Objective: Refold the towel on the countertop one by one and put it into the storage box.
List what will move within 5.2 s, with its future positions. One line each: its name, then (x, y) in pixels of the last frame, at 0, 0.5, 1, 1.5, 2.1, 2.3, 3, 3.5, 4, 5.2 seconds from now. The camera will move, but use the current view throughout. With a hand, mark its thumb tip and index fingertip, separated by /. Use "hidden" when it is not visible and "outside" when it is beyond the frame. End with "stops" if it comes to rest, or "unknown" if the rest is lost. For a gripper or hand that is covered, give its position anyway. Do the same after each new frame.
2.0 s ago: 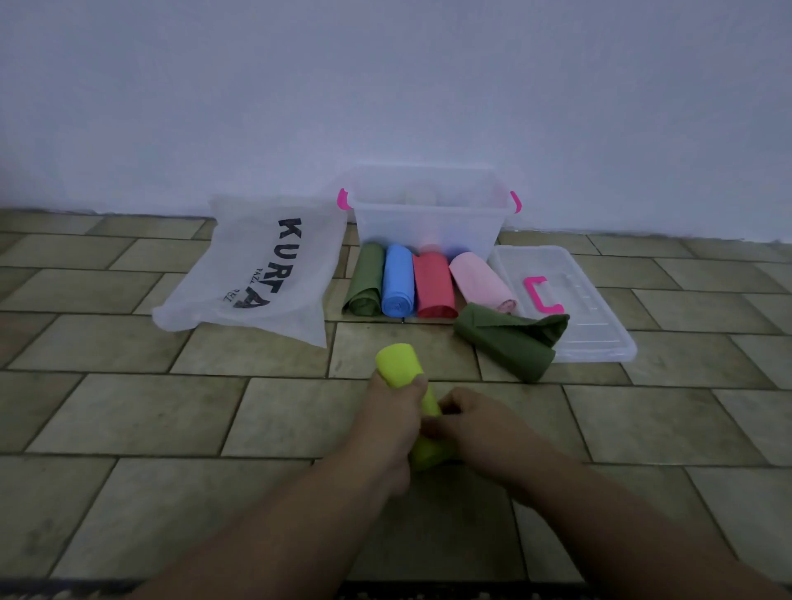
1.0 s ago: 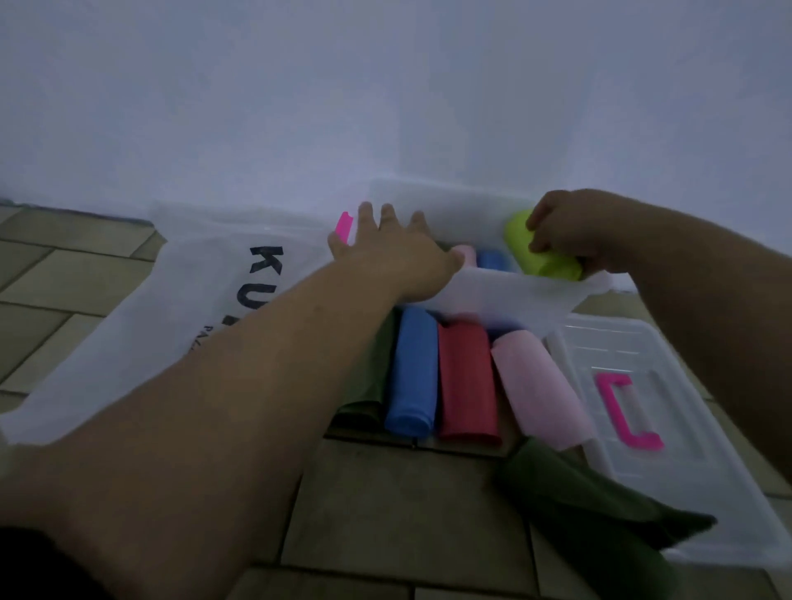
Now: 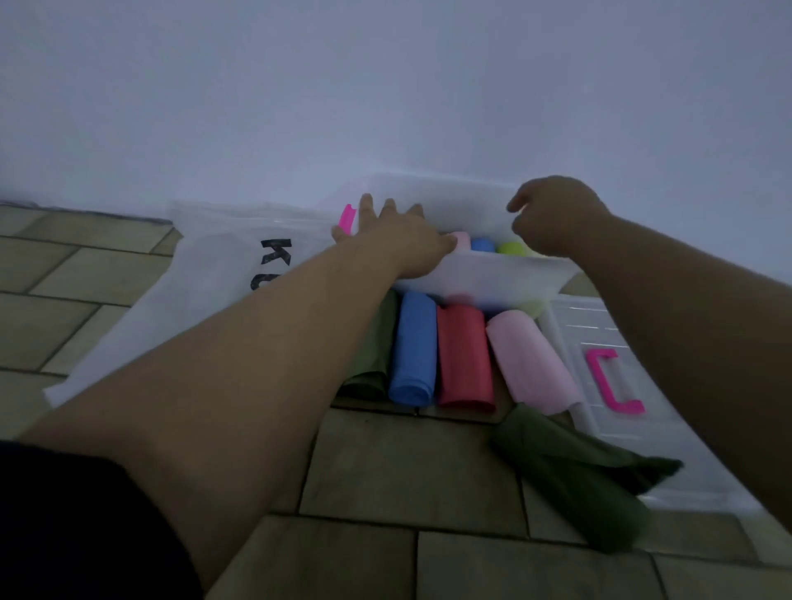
dark green towel: (579, 473) (523, 456) (473, 516) (437, 528) (459, 552) (457, 551) (462, 593) (467, 586) outside (508, 396)
left hand: (454, 233)/(415, 199) (421, 528)/(419, 436) (444, 530)/(448, 456) (416, 534)/(408, 478) (438, 543)/(441, 454) (437, 543)/(441, 452) (477, 586)/(475, 516) outside/(459, 569) outside/(435, 541) (417, 264)/(384, 213)
right hand: (522, 220)/(513, 216) (535, 495)/(539, 423) (478, 553)/(508, 516) outside/(454, 518) outside/(479, 559) outside/(479, 568) outside/(460, 558) (476, 578)/(495, 584) outside/(446, 581) (511, 384)/(477, 328)

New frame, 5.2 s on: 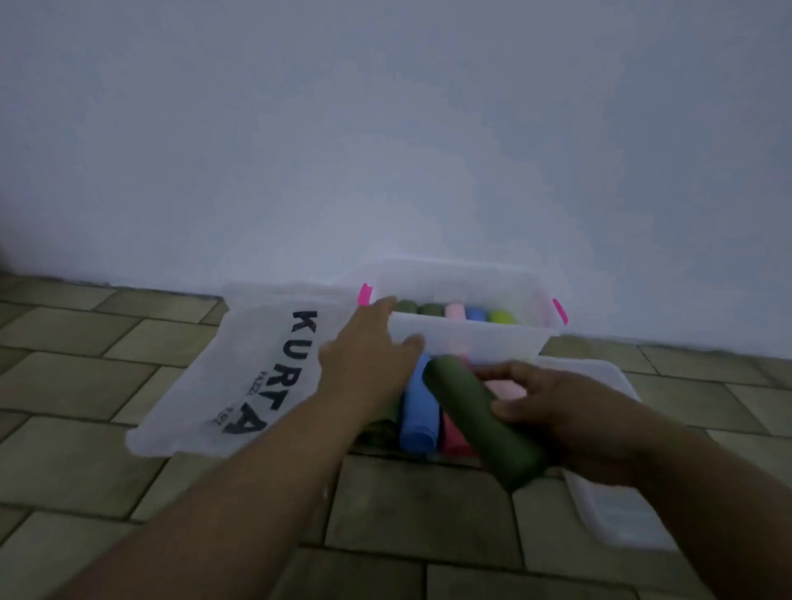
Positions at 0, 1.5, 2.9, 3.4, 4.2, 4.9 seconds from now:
dark green towel: (485, 421) (400, 295) stops
light pink towel: (505, 391) (509, 410) (436, 516) (430, 506) (466, 536) (461, 533)
left hand: (419, 329)/(394, 292) (424, 527)/(427, 505) (393, 486)/(388, 456) (396, 517)/(385, 489) (432, 530)/(436, 460) (432, 529)/(435, 459)
right hand: (488, 414)/(463, 374) (512, 427)/(529, 390) outside/(465, 522) outside/(465, 496) outside/(490, 562) outside/(489, 598)

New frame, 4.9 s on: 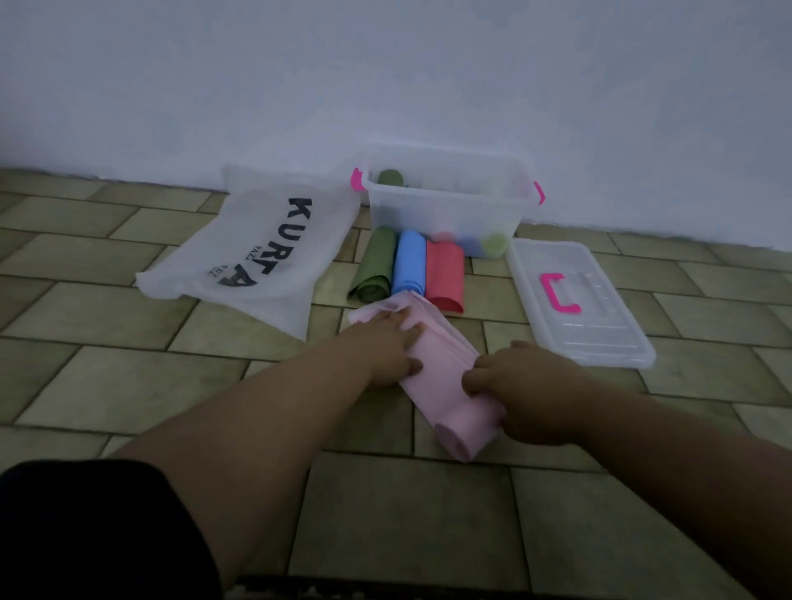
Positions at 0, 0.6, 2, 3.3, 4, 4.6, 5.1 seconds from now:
light pink towel: (443, 384) (449, 392) (461, 397) (430, 390) (428, 170) (417, 184) (417, 184)
red towel: (444, 276) (444, 276) (444, 276) (444, 276) (444, 276) (444, 276) (461, 300)
left hand: (419, 361)/(422, 314) (430, 347)/(434, 305) (459, 406)/(449, 380) (421, 337)/(408, 337) (405, 184)/(367, 153) (411, 176)/(371, 140) (410, 375)/(381, 314)
right hand: (492, 417)/(463, 393) (474, 425)/(450, 400) (488, 416)/(475, 383) (431, 390)/(435, 386) (425, 184)/(433, 186) (429, 158)/(435, 148) (448, 283)/(463, 274)

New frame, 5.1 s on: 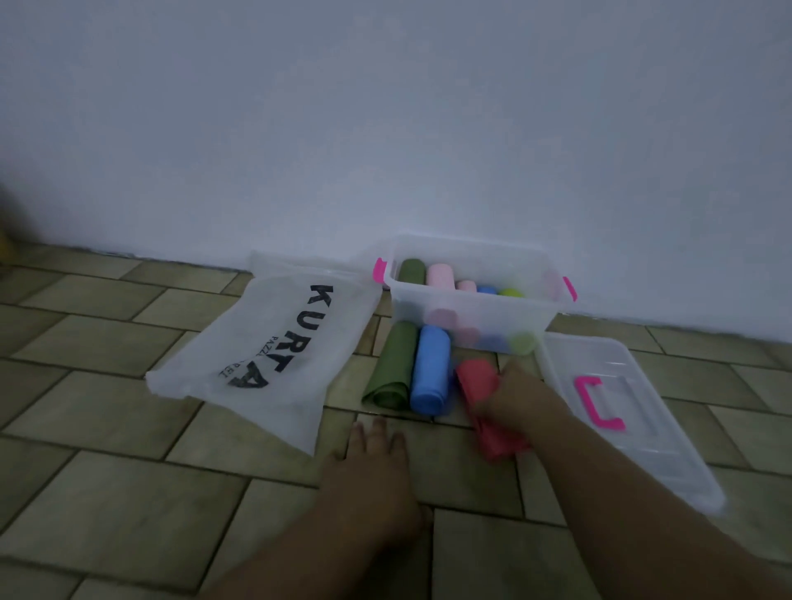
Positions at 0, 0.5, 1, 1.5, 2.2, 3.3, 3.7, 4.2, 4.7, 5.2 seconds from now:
red towel: (488, 408) (490, 472) (435, 474) (447, 484) (455, 476) (445, 509) (501, 309) (464, 277) stops
blue towel: (431, 370) (431, 370) (431, 370) (431, 370) (431, 370) (431, 370) (431, 370) (431, 370) (431, 370) (449, 442)
left hand: (429, 505)/(398, 421) (434, 500)/(403, 430) (412, 417)/(422, 423) (444, 460)/(445, 447) (458, 471)/(438, 453) (457, 469)/(446, 452) (451, 275)/(402, 246) (428, 299)/(386, 256) (419, 277)/(385, 253) (414, 514)/(420, 450)
right hand: (474, 391)/(490, 378) (466, 473)/(501, 455) (462, 505)/(450, 463) (471, 521)/(442, 457) (460, 490)/(462, 477) (445, 512)/(450, 485) (505, 308)/(504, 294) (469, 271)/(474, 271) (421, 343)/(440, 341) (459, 460)/(456, 420)

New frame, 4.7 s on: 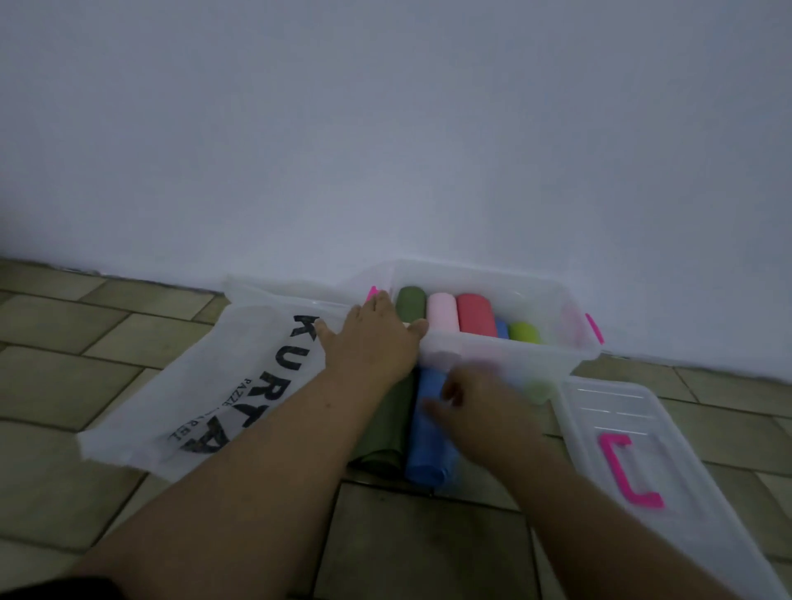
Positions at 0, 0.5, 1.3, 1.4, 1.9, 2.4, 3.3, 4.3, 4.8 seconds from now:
blue towel: (429, 429) (452, 534) outside outside outside (507, 465) (502, 312) (512, 319) (512, 319)
dark green towel: (386, 427) (386, 427) (386, 427) (386, 427) (386, 427) (386, 427) (386, 427) (436, 545) outside
left hand: (418, 315)/(379, 283) outside/(415, 539) (414, 594)/(450, 547) (406, 585)/(448, 547) outside/(454, 593) (507, 393)/(470, 376) (447, 315)/(400, 270) (415, 501)/(454, 520) outside/(470, 556)
right hand: (419, 397)/(442, 396) (464, 559)/(461, 502) outside outside/(461, 581) outside/(477, 597) (506, 476)/(503, 443) (505, 324)/(515, 312) (437, 581)/(453, 514) outside/(458, 558)

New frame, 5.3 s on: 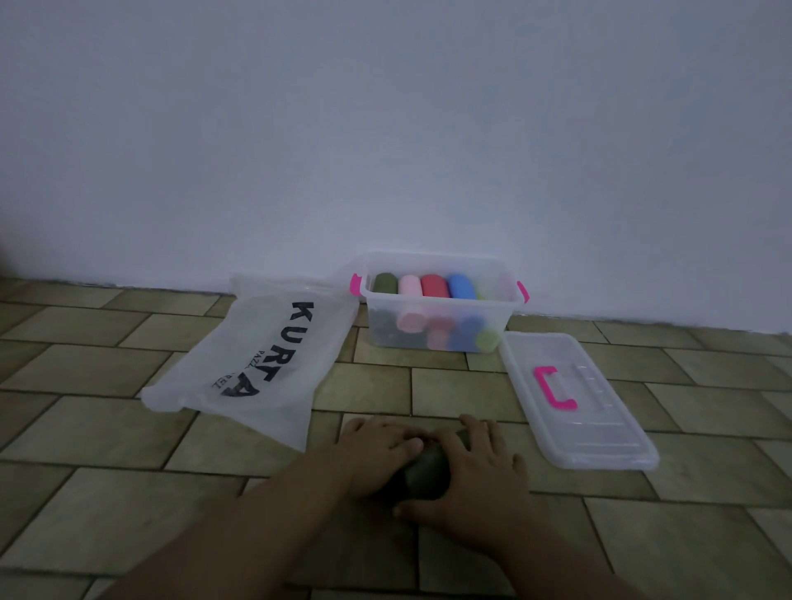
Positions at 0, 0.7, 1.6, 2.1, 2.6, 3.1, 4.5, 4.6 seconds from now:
dark green towel: (428, 468) (444, 477) (448, 463) (447, 400) (487, 279) (474, 286) (486, 285) (486, 285)
white KURTA bag: (260, 356) (260, 356) (260, 356) (260, 356) (260, 356) (260, 356) (255, 368) (249, 383)
left hand: (417, 438)/(425, 432) (432, 440)/(430, 428) (448, 446)/(435, 435) (459, 366)/(426, 345) (419, 289)/(381, 260) (418, 290)/(383, 260) (370, 408)/(325, 377) (364, 432)/(322, 396)
right hand: (400, 505)/(431, 427) (469, 489)/(448, 451) (447, 460)/(461, 447) (443, 394)/(449, 385) (487, 267)/(501, 253) (483, 294)/(488, 290) (422, 393)/(422, 357) (405, 414)/(394, 380)

